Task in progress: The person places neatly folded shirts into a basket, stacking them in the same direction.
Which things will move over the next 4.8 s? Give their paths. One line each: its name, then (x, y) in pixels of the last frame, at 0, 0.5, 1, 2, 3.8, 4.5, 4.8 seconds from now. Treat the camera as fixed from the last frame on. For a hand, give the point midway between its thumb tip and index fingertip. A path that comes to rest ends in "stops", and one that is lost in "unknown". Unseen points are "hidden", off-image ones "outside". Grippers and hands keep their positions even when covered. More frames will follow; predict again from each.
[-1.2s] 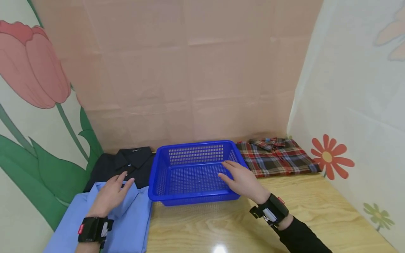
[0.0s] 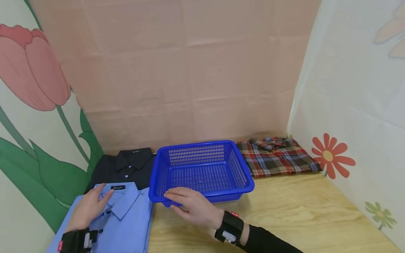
light blue folded shirt: (108, 225) (108, 225) (108, 225) (108, 225) (105, 219) (110, 197) (124, 183)
left hand: (119, 188) (112, 194) (104, 201) unknown
right hand: (178, 202) (161, 227) (159, 232) (158, 228) (142, 217) (144, 194) (160, 170)

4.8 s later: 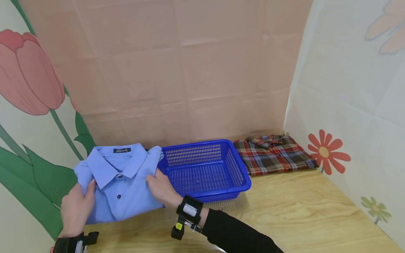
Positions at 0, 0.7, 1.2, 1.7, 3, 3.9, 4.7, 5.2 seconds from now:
light blue folded shirt: (120, 186) (143, 171) (161, 167) (179, 165) (194, 169) (196, 174) stops
left hand: (99, 188) (127, 169) (146, 164) (164, 163) (182, 168) (185, 172) (189, 177) (193, 184)
right hand: (157, 171) (179, 160) (196, 155) (212, 153) (230, 157) (230, 166) (230, 166) (234, 178)

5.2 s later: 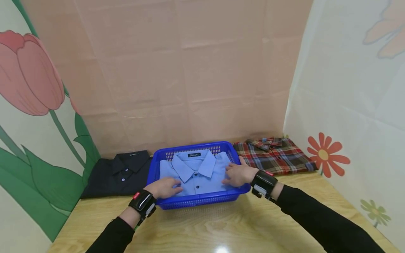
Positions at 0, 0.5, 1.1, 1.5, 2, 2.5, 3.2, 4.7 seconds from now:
left hand: (193, 186) (193, 185) (190, 178) (183, 173) (171, 174) (165, 174) (150, 182) (137, 194)
right hand: (234, 180) (234, 180) (221, 176) (209, 182) (197, 185) (184, 188) (162, 196) (143, 223)

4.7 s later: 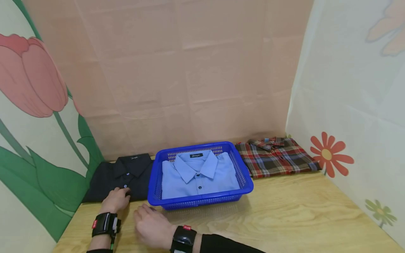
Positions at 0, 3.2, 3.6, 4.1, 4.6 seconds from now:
black folded shirt: (121, 179) (119, 203) (118, 204) (116, 204) (114, 198)
left hand: (139, 194) (101, 204) (103, 203) (102, 201) (101, 196)
right hand: (146, 223) (155, 203) (153, 204) (143, 203) (138, 198)

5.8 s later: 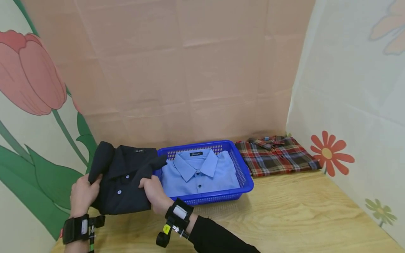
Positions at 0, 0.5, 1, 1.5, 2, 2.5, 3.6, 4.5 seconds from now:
black folded shirt: (123, 181) (129, 176) (138, 174) (144, 170) (154, 165) (169, 162) (196, 166) (198, 170)
left hand: (108, 180) (112, 176) (122, 173) (127, 170) (136, 167) (153, 164) (183, 161) (185, 168)
right hand: (149, 183) (161, 170) (166, 165) (172, 169) (185, 162) (201, 158) (226, 161) (233, 164)

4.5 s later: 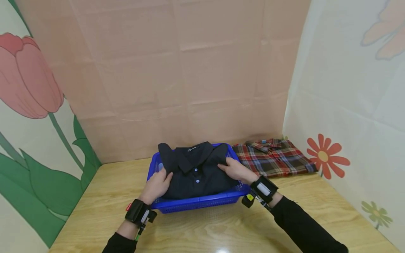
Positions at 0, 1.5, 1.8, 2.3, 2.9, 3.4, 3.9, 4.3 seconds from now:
left hand: (182, 171) (184, 181) (184, 178) (195, 178) (217, 178) (230, 177) (245, 175) (257, 176)
right hand: (231, 167) (231, 175) (231, 174) (232, 173) (236, 171) (238, 170) (246, 165) (265, 161)

